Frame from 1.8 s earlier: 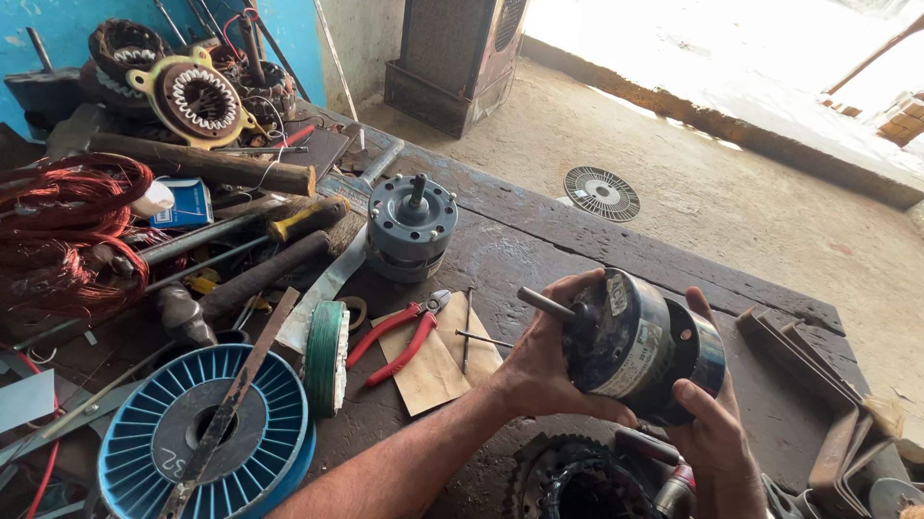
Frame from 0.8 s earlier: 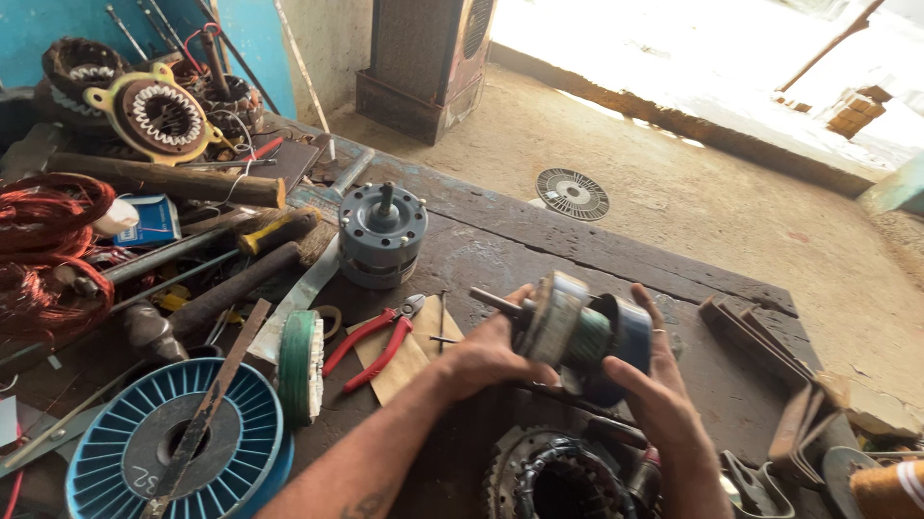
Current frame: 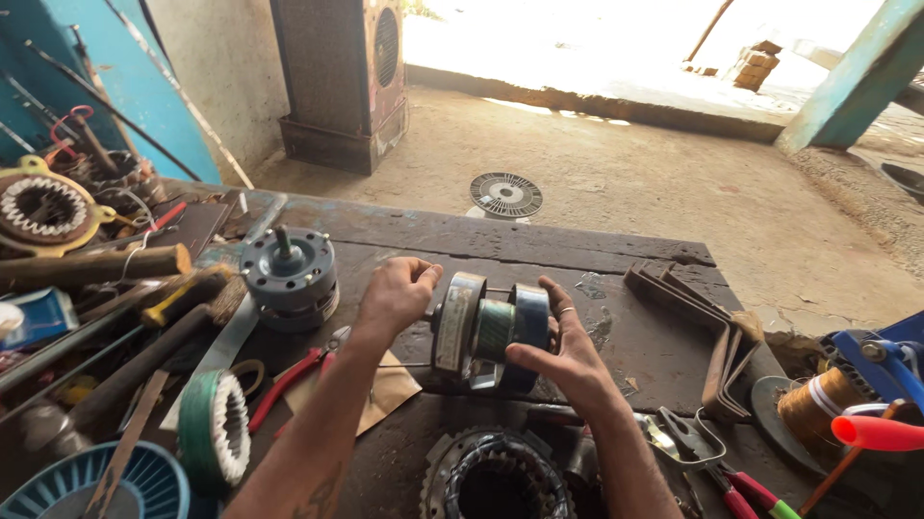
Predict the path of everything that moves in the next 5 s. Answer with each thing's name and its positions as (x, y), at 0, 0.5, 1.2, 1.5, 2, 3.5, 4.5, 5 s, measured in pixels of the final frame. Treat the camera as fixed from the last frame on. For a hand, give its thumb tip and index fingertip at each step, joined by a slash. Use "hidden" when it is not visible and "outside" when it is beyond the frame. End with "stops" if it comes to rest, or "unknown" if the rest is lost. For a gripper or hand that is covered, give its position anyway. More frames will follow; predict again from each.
left hand: (441, 264)/(436, 271) (471, 289)/(459, 306) (451, 271)/(455, 283) (454, 274)/(460, 286) (454, 267)/(455, 281) stops
right hand: (511, 353)/(544, 279) (517, 359)/(542, 279) (512, 368)/(545, 279) (514, 370)/(544, 282) (560, 294)/(546, 305) (562, 300)/(555, 304) (560, 303)/(554, 306) (558, 311)/(556, 299)

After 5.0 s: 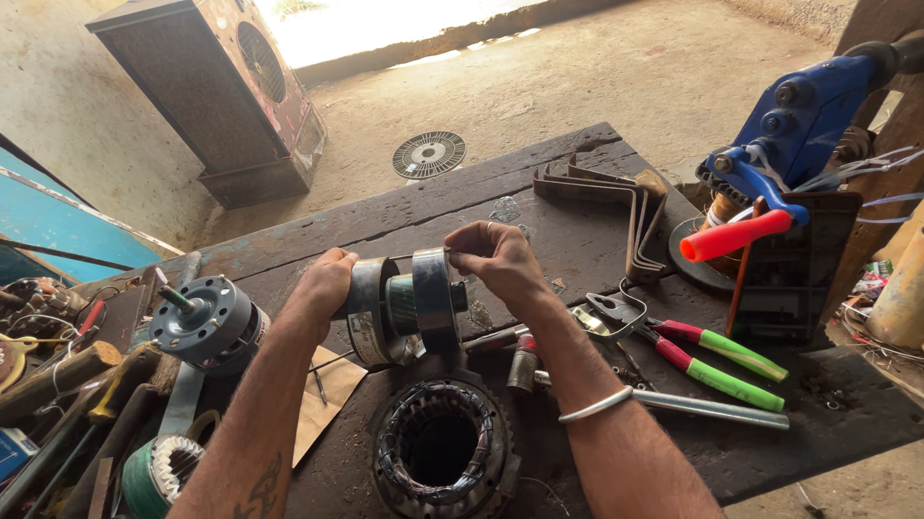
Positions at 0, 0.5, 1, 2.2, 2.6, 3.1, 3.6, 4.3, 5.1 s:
left hand: (350, 253)/(364, 264) (350, 254)/(363, 263) (351, 254)/(364, 263) (347, 253)/(364, 262) (350, 257)/(363, 264) (346, 253)/(358, 268) (353, 238)/(371, 254) (340, 285)/(347, 278) (340, 284)/(349, 275)
right hand: (449, 254)/(447, 244) (453, 245)/(451, 243) (454, 252)/(452, 243) (435, 325)/(430, 237) (436, 335)/(430, 231) stops

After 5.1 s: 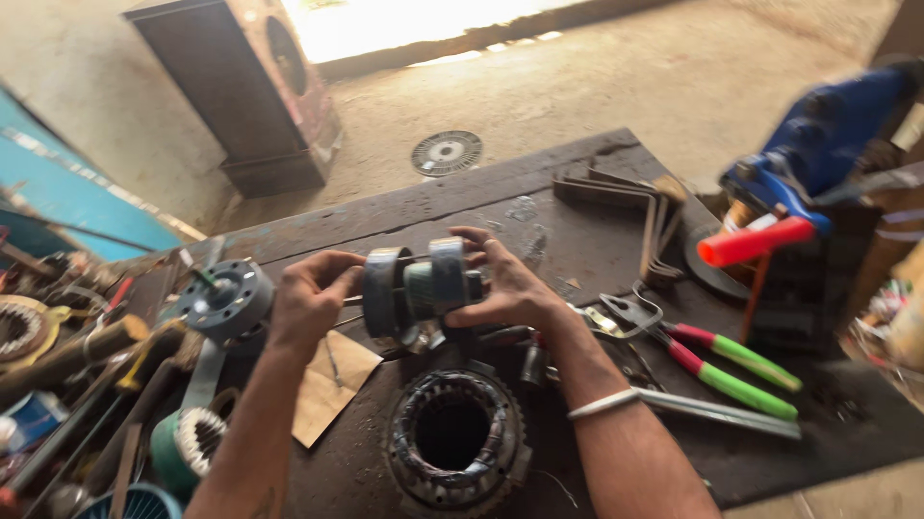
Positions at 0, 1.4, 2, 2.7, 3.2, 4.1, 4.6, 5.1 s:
motor assembly with two end covers and green rotor: (417, 288) (392, 283) (417, 274) (426, 280) (437, 280) (438, 283) (430, 270) (422, 275)
left hand: (358, 271)/(367, 263) (330, 280)/(329, 260) (357, 261)/(359, 244) (397, 253)/(413, 246) (415, 280)/(427, 265) (425, 267)/(427, 251) (432, 261)/(401, 232) (433, 285)/(377, 243)
right hand: (454, 325)/(453, 229) (431, 321)/(431, 229) (460, 311)/(445, 219) (460, 324)/(464, 220) (462, 325)/(464, 223) (453, 314)/(463, 225) (450, 299)/(469, 221) (449, 296)/(463, 221)

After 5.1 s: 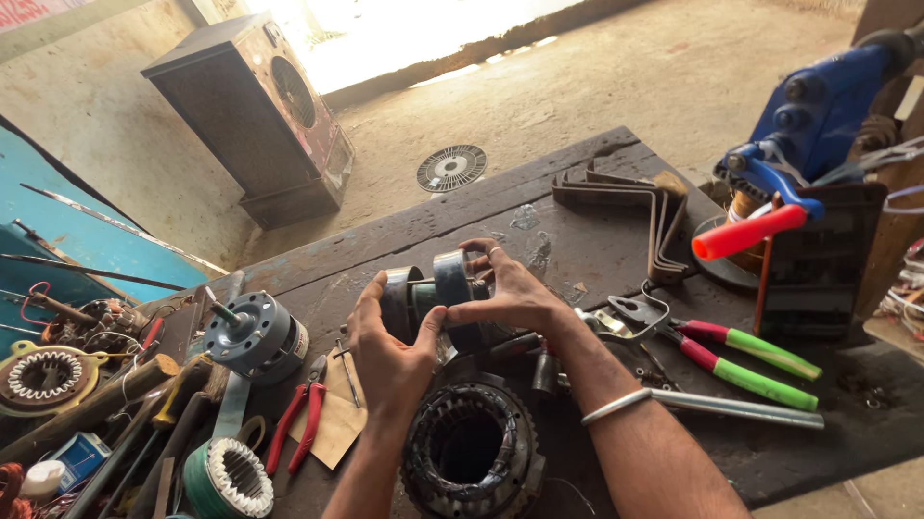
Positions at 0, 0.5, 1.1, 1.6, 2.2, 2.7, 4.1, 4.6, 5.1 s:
left hand: (439, 311)/(381, 277) (437, 313)/(381, 273) (467, 305)/(371, 267) (472, 301)/(374, 274) (473, 300)/(377, 276) stops
right hand: (457, 319)/(466, 243) (460, 315)/(464, 240) (528, 213)/(521, 220) (513, 290)/(511, 282) (483, 283)/(475, 271) (481, 281)/(475, 270) (476, 276)/(472, 275) (476, 275)/(476, 274) (478, 271)/(481, 275)

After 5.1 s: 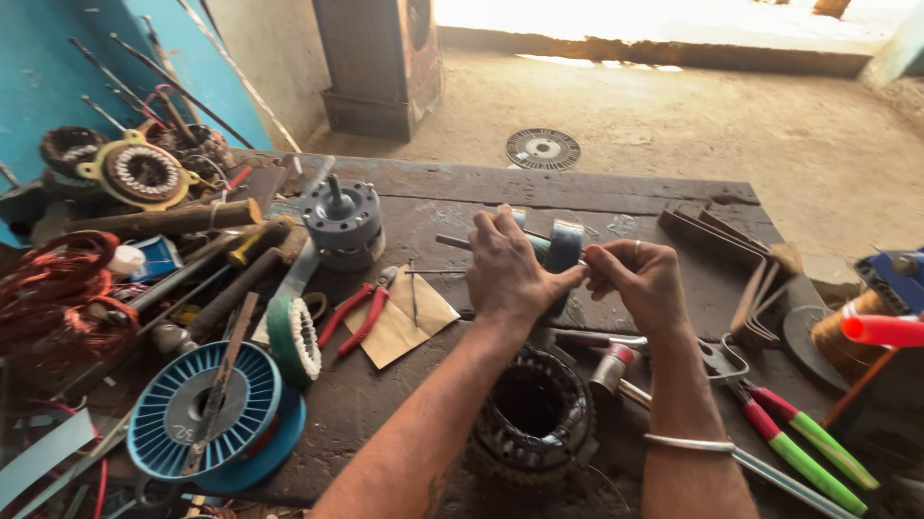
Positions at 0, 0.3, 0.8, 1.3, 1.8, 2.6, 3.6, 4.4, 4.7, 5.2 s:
left hand: (585, 277)/(501, 218) (587, 277)/(504, 216) (590, 276)/(504, 214) (587, 273)/(504, 216) (588, 276)/(503, 214) (587, 276)/(504, 213) (591, 279)/(502, 216) (592, 284)/(506, 223) (592, 291)/(503, 229) (592, 297)/(511, 233)

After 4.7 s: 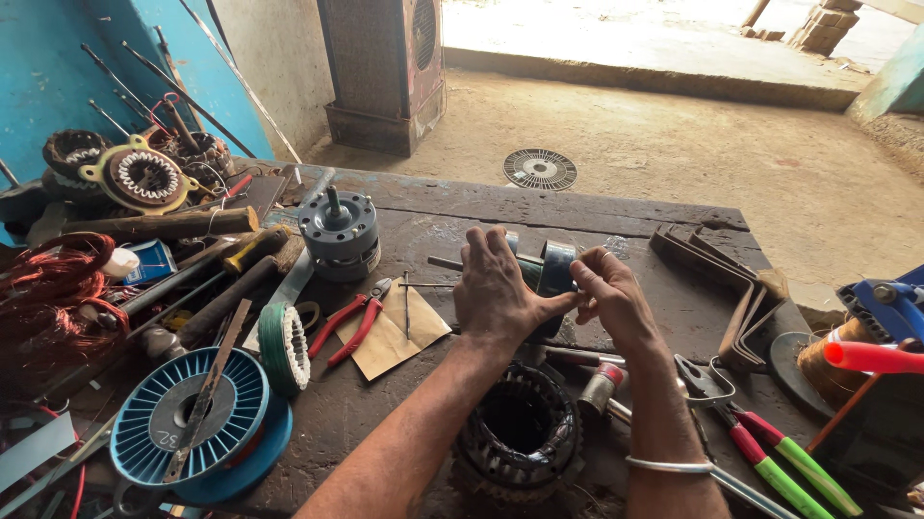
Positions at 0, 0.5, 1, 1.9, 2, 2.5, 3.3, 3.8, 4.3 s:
motor assembly with two end covers and green rotor: (531, 271) (531, 269) (532, 268) (533, 270) (531, 269) (533, 268) (526, 259) (528, 239) (531, 254)
left hand: (584, 306)/(498, 244) (584, 313)/(506, 247) (586, 318)/(504, 249) (588, 315)/(503, 249) (585, 315)/(503, 249) (589, 313)/(503, 251) (522, 266)/(472, 210) (500, 281)/(489, 224) (507, 269)/(492, 220)
right hand: (579, 263)/(570, 276) (589, 258)/(574, 279) (580, 258)/(575, 270) (585, 249)/(582, 293) (590, 255)/(583, 291) (582, 249)/(575, 278) (565, 282)/(585, 236) (561, 250)/(577, 243) (587, 240)/(575, 283)

